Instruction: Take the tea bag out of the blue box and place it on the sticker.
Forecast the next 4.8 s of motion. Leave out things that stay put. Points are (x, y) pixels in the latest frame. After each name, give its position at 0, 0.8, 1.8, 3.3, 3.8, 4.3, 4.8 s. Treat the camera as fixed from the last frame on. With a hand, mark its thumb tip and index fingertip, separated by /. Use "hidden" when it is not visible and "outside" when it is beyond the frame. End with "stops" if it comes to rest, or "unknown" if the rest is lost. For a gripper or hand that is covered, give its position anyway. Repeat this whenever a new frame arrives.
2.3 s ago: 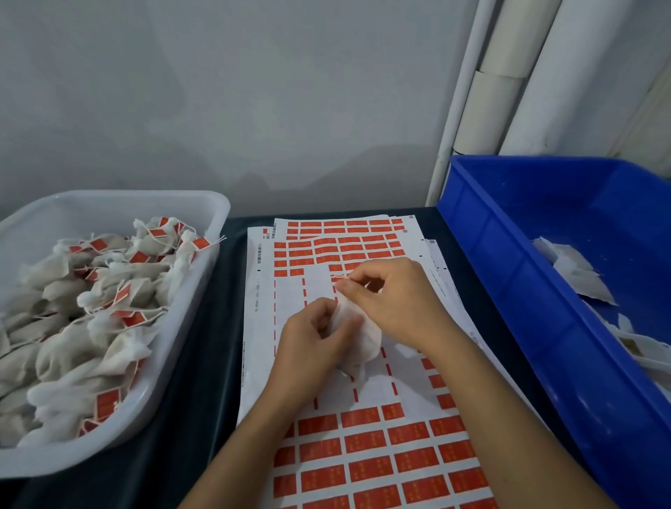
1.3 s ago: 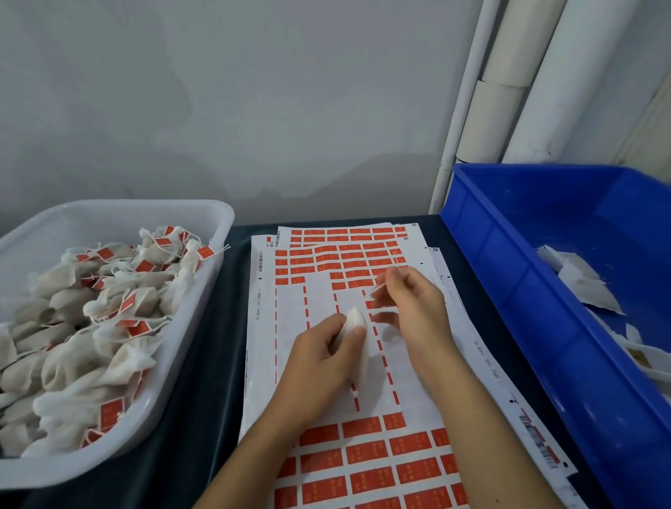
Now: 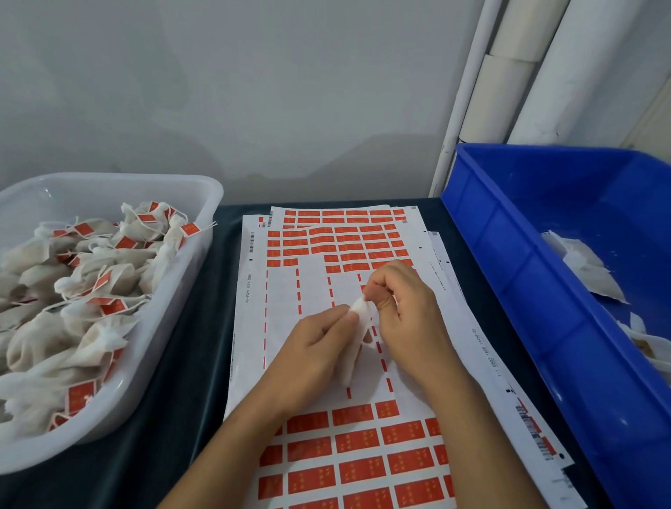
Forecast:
white tea bag with string: (353, 338) (352, 336) (331, 309) (319, 308) (318, 307) (328, 310) (326, 313)
left hand: (354, 316)/(368, 339) (343, 312)/(367, 317) (334, 285)/(353, 292) (332, 293)/(338, 297) (327, 293)/(339, 304) (342, 292)/(354, 318) (333, 290)/(348, 320)
right hand: (370, 284)/(367, 293) (367, 280)/(363, 287) (349, 295)/(347, 296) (342, 302)/(336, 302) (334, 307)/(329, 289) (344, 293)/(343, 288) (338, 308)/(338, 292)

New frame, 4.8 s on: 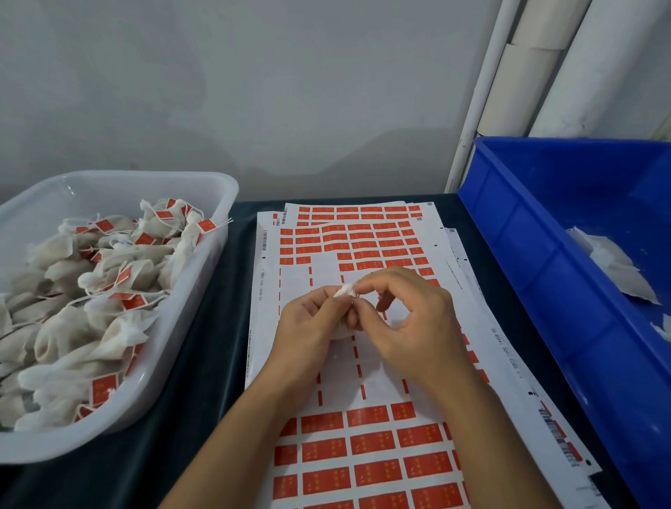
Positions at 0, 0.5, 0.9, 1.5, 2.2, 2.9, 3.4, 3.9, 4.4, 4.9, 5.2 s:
left hand: (349, 288)/(365, 318) (347, 290)/(366, 306) (346, 287)/(363, 302) (350, 291)/(354, 303) (359, 297)/(360, 296) (358, 311)/(371, 315) (367, 308)/(373, 295) (367, 313)/(373, 303) (360, 306)/(364, 298) (362, 311)/(362, 300) (365, 307)/(372, 301)
right hand: (354, 306)/(354, 289) (355, 306)/(358, 292) (354, 301)/(359, 290) (356, 297)/(359, 299) (367, 293)/(362, 303) (383, 296)/(380, 300) (387, 294)/(381, 271) (392, 298)/(388, 279) (369, 292)/(350, 280) (373, 301)/(373, 303) (378, 296)/(379, 295)

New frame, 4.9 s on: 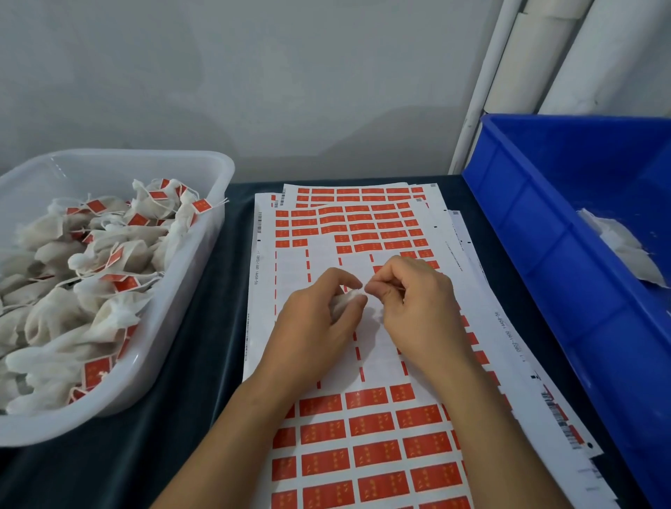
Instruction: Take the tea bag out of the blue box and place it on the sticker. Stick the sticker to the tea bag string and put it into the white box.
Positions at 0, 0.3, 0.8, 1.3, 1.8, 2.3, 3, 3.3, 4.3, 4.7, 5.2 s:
white tea bag with string: (342, 304) (340, 305) (331, 322) (332, 323) (334, 325) (331, 325) (331, 326) (328, 328) (329, 324) (338, 327) (338, 330)
small red sticker label: hidden hidden hidden hidden hidden hidden hidden (414, 253) (384, 301) (385, 303) (391, 298)
left hand: (363, 294)/(362, 283) (366, 290)/(373, 284) (341, 271)/(344, 275) (338, 273)/(345, 278) (340, 274)/(346, 280) (339, 275)/(343, 280) (338, 273)/(342, 277) (337, 270)/(339, 277) (331, 264)/(332, 251) (353, 275)/(354, 265) (350, 277)/(357, 285)
right hand: (374, 284)/(374, 286) (379, 279)/(380, 278) (384, 273)/(406, 258) (364, 263)/(397, 257) (367, 256)/(388, 262) (377, 249)/(388, 259) (388, 248)/(391, 259) (420, 235)/(417, 244) (383, 252)/(359, 261) (362, 255)/(347, 264) (375, 252)/(362, 260)

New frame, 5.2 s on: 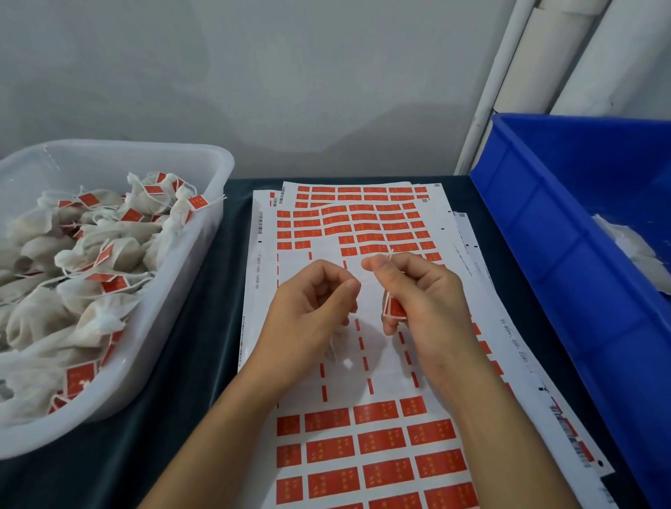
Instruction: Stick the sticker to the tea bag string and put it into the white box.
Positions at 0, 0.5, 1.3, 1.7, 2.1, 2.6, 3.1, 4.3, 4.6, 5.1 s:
small red sticker label: (395, 306) (408, 292) (353, 265) (351, 268) (353, 273) (353, 282) (348, 283) (350, 287) (351, 286) (361, 281)
left hand: (352, 282)/(359, 291) (359, 284)/(367, 298) (344, 271)/(357, 283) (345, 275)/(359, 286) (343, 278)/(360, 295) (346, 274)/(357, 300) (348, 275)/(353, 293) (351, 276)/(358, 294) (351, 277)/(360, 295) (341, 273)/(356, 278)
right hand: (379, 257)/(365, 264) (407, 243)/(379, 250) (360, 271)/(358, 267) (360, 270)/(359, 267) (360, 272)/(362, 267) (371, 268)/(357, 242) (363, 272)/(357, 274) (369, 273)/(361, 282) (361, 277)/(355, 283) (367, 275)/(368, 283)

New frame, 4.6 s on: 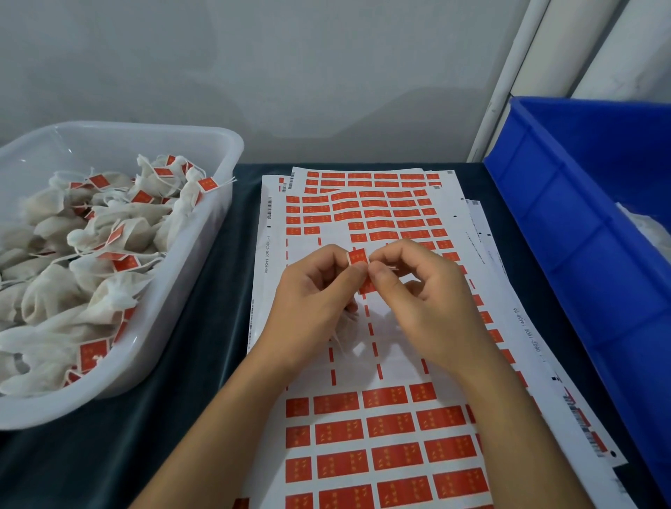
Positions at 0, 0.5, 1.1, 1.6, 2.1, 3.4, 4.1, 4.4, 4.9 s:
white tea bag with string: (345, 327) (345, 331) hidden hidden hidden (329, 328) hidden hidden hidden
small red sticker label: (362, 270) (372, 266) (372, 267) (373, 279) (369, 283) (367, 285) (368, 287) stops
left hand: (362, 261)/(371, 280) (352, 257)/(367, 263) (371, 267)/(368, 253) (370, 263)/(375, 269) (366, 261)/(374, 270) (362, 266)/(371, 274) (360, 269)/(365, 278) (361, 271)/(366, 282) (361, 271)/(369, 283)
right hand: (372, 261)/(366, 267) (378, 260)/(380, 268) (383, 261)/(379, 260) (380, 259)/(381, 260) (379, 263)/(379, 260) (368, 276)/(371, 259) (370, 274)/(368, 275) (371, 276)/(371, 279) (378, 272)/(375, 276)

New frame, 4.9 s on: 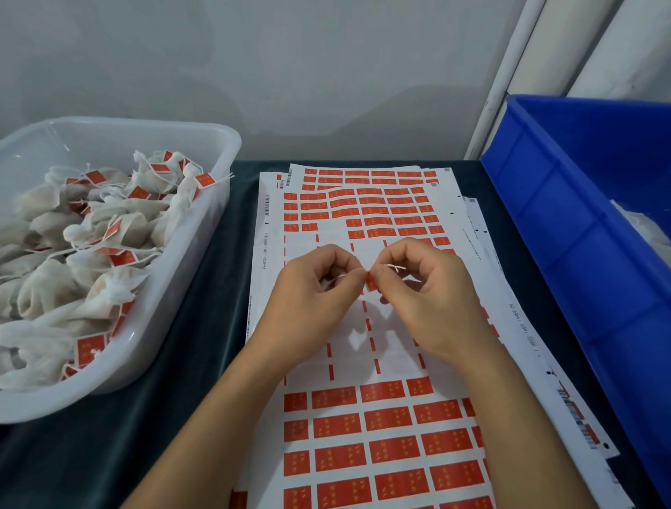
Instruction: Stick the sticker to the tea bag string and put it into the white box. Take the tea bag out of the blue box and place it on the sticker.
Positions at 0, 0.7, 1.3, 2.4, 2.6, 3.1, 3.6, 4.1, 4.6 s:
white tea bag with string: hidden (330, 292) hidden (91, 296) (90, 228) (90, 228) (90, 228) hidden hidden
small red sticker label: (370, 281) (371, 275) (380, 265) (141, 242) (137, 242) (128, 244) (128, 244) hidden hidden
left hand: (359, 267)/(366, 278) (369, 271)/(368, 287) (360, 274)/(350, 267) (85, 223)/(105, 229) (90, 222)/(89, 208) (377, 273)/(373, 245) (384, 292)/(378, 270) (389, 300)/(382, 276) (389, 299)/(383, 276)
right hand: (375, 268)/(372, 271) (376, 259)/(373, 264) (381, 249)/(383, 254) (129, 248)/(127, 226) (129, 224)/(134, 202) (377, 272)/(389, 266) (389, 279)/(398, 276) (640, 184)/(629, 160) (621, 229)/(608, 231)

